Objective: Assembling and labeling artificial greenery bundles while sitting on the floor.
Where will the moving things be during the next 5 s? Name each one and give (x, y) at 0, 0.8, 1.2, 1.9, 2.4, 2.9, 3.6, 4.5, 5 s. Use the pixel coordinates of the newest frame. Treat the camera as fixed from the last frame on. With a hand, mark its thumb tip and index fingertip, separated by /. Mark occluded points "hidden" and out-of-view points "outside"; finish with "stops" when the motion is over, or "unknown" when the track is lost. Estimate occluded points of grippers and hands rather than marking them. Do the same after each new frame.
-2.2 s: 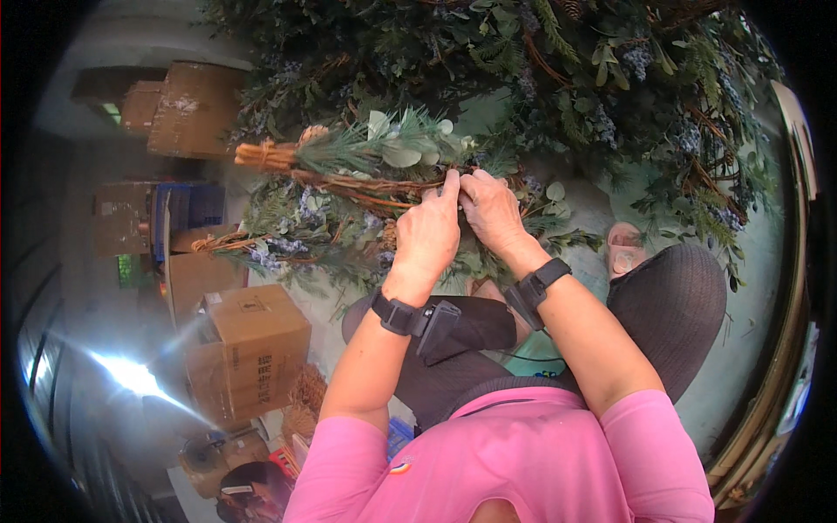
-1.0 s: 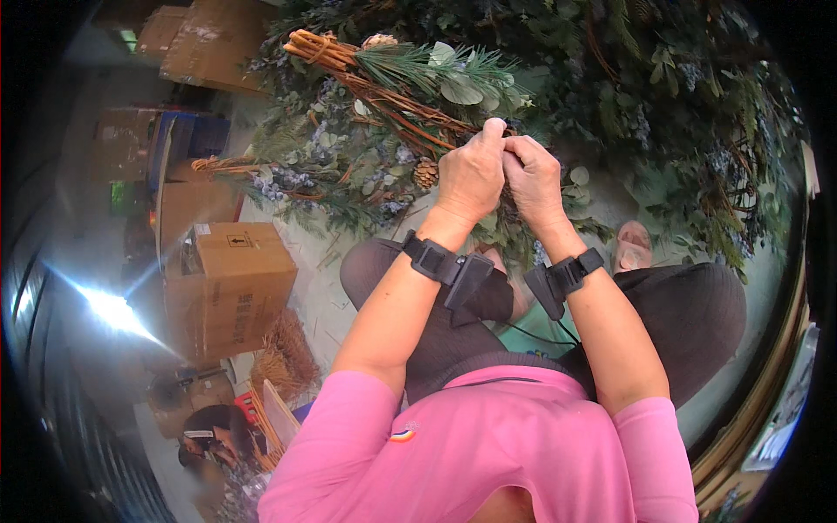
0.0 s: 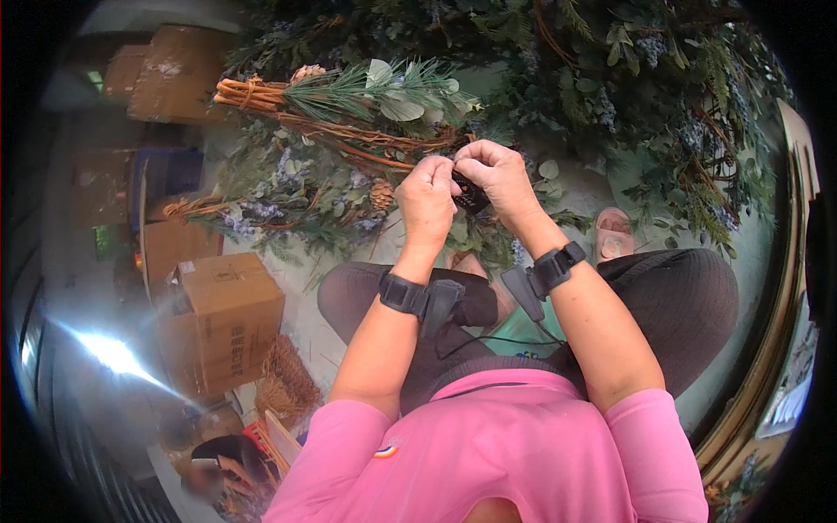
black Christmas label tag: (471, 196) (470, 193) (469, 190) (468, 189) (469, 191) (468, 194) (460, 204) (484, 184) (488, 152)
left hand: (447, 163)/(454, 167) (447, 163)/(454, 167) (442, 161)/(449, 160) (442, 171)/(440, 163) (442, 176)/(443, 166) (445, 169)/(445, 167) (445, 168)/(448, 174) (372, 199)/(367, 188) (266, 75)/(234, 70)
right hand: (462, 164)/(460, 162) (461, 159)/(461, 162) (461, 158)/(461, 162) (467, 160)/(469, 158) (462, 165)/(466, 160) (460, 169)/(463, 163) (459, 165)/(460, 171) (495, 156)/(495, 159) (537, 136)/(539, 129)

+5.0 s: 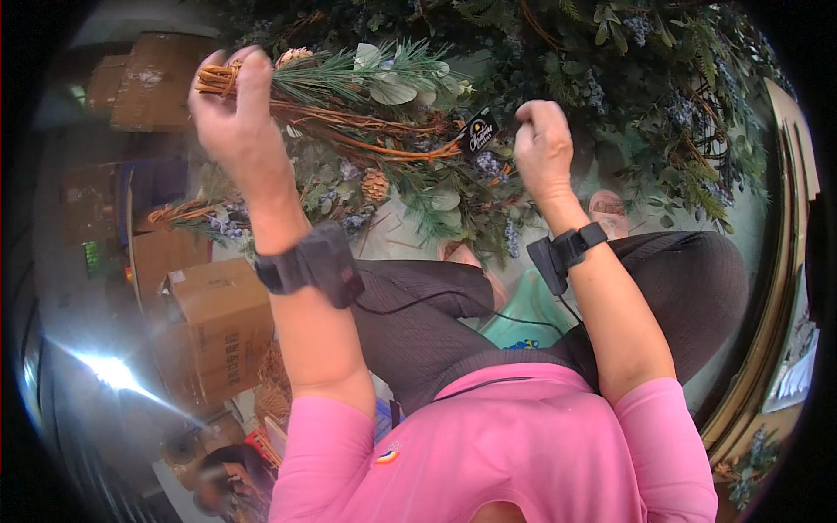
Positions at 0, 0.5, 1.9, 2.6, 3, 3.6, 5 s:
twig cone tree with artificial greenery, berries and pinecones: (356, 105) (360, 99) (334, 199) (347, 218) (359, 233) (367, 234) (335, 141)
black Christmas label tag: (479, 133) (482, 138) hidden hidden hidden hidden (435, 168)
left hand: (247, 64)/(215, 63) (264, 41)/(252, 55) (252, 212)/(225, 194) (270, 250)/(237, 221) (277, 269)/(241, 235) (279, 285)/(245, 257) (215, 130)/(207, 133)
right hand: (527, 118)/(528, 112) (474, 181)/(476, 168) (381, 276)/(383, 268) (393, 262)/(389, 247) (431, 185)/(405, 169) (362, 141)/(363, 130) (453, 106)/(454, 114)

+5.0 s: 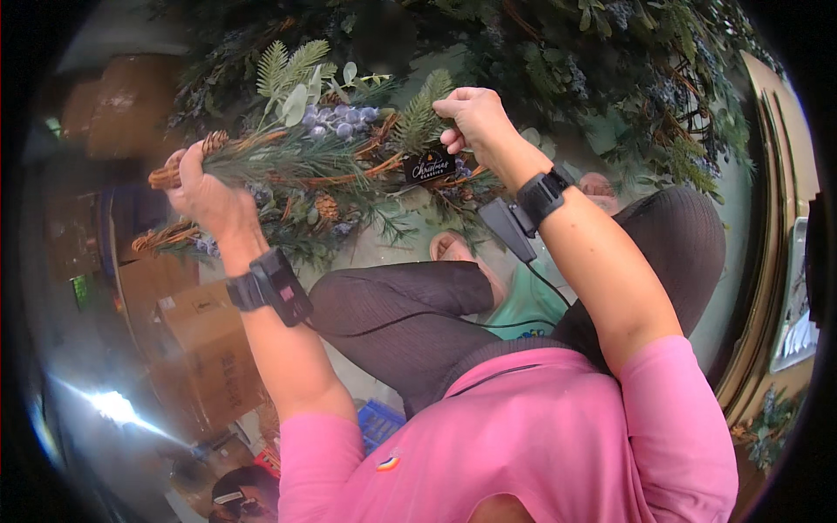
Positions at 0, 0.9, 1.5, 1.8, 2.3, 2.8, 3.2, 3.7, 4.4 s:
twig cone tree with artificial greenery, berries and pinecones: (320, 146) (334, 171) (341, 182) (343, 176) (345, 181) (323, 200) (352, 205) (369, 227) (372, 223)
black Christmas label tag: (429, 166) (374, 182) (399, 194) (398, 195) (403, 198) (388, 226) hidden hidden hidden
left hand: (195, 145)/(187, 149) (191, 193)/(197, 188) (189, 221)/(192, 214) (191, 220)/(194, 213) (190, 222)/(196, 214) (164, 266)/(164, 252) (214, 279)/(212, 264) (258, 336)/(249, 327) (247, 326)/(239, 312)
right hand: (440, 101)/(442, 110) (484, 156)/(474, 144) (478, 150)/(486, 159) (473, 157)/(476, 155) (483, 156)/(484, 162) (513, 106)/(506, 95) (487, 144)/(469, 132) (466, 152)/(467, 152) (471, 161)/(468, 165)

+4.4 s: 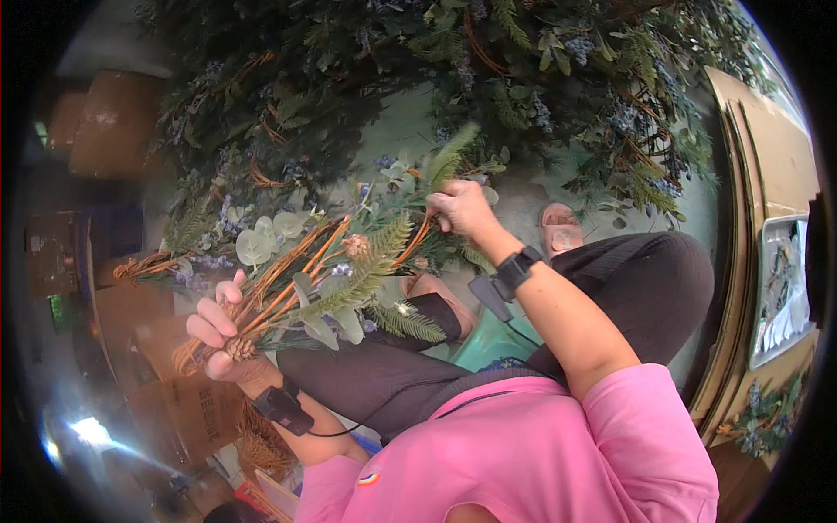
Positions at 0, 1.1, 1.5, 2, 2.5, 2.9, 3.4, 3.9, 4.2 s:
twig cone tree with artificial greenery, berries and pinecones: (343, 261) (354, 275) (376, 279) (374, 269) (378, 265) (376, 265) (371, 273) (376, 267) (357, 247)
left hand: (227, 359)/(219, 345) (214, 371)/(223, 353) (210, 363)/(215, 350) (210, 343)/(218, 330) (208, 348)/(213, 340) (213, 357)/(217, 349) (212, 360)/(215, 349) (204, 337)/(209, 329) (198, 306)/(205, 298)
right hand: (436, 199)/(433, 203) (450, 221)/(446, 207) (531, 221)/(527, 208) (522, 215)/(512, 219) (516, 168)/(511, 171) (493, 174)/(493, 167) (490, 194)/(489, 195) (488, 196)/(488, 196) (546, 153)/(537, 151)

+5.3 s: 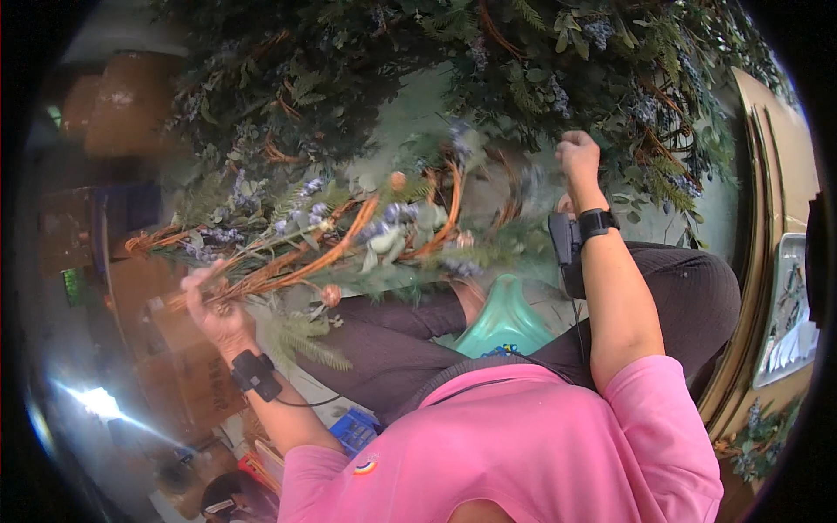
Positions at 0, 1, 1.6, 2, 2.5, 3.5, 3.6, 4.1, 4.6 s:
twig cone tree with artificial greenery, berries and pinecones: (360, 238) (325, 257) (319, 259) (325, 260) (342, 251) (284, 314) (291, 312) (317, 280) (346, 220)
left hand: (204, 285)/(202, 277) (194, 300)/(200, 288) (197, 289)/(204, 276) (201, 297)/(206, 281) (187, 286)/(197, 264) (226, 330)/(226, 312) (232, 331)/(230, 312) (216, 331)/(217, 317) (174, 331)/(175, 299)
right hand: (563, 144)/(562, 136) (418, 225)/(414, 222) (405, 206)/(414, 204) (387, 199)/(388, 195) (521, 132)/(517, 137) (325, 267)/(321, 255) (294, 258)/(290, 249) (468, 100)/(468, 102) (540, 142)/(533, 140)

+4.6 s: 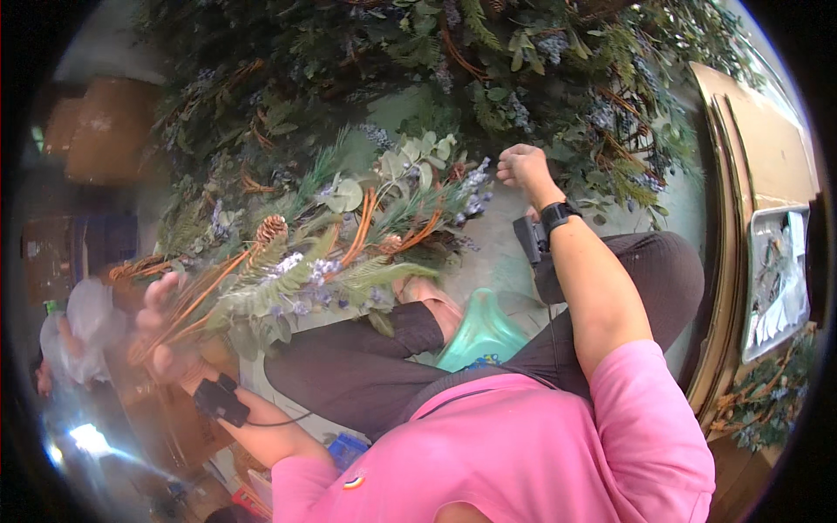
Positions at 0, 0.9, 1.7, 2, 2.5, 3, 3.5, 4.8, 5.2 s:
twig cone tree with artificial greenery, berries and pinecones: (327, 242) (334, 239) (337, 246) (336, 254) (324, 260) (318, 263) (313, 265) (331, 267) (334, 268)
left hand: (165, 353)/(165, 321) (209, 310)/(203, 299) (204, 320)/(199, 308) (206, 320)/(201, 307) (206, 316)/(199, 304) (208, 309)/(200, 298) (211, 299)/(201, 287) (215, 323)/(208, 310) (217, 322)/(210, 307)
right hand: (508, 158)/(501, 156) (483, 160)/(477, 162) (453, 201)/(444, 185) (473, 161)/(484, 158) (428, 171)/(428, 167) (399, 222)/(393, 220) (385, 235)/(385, 230) (406, 274)/(402, 266) (400, 244)/(405, 252)

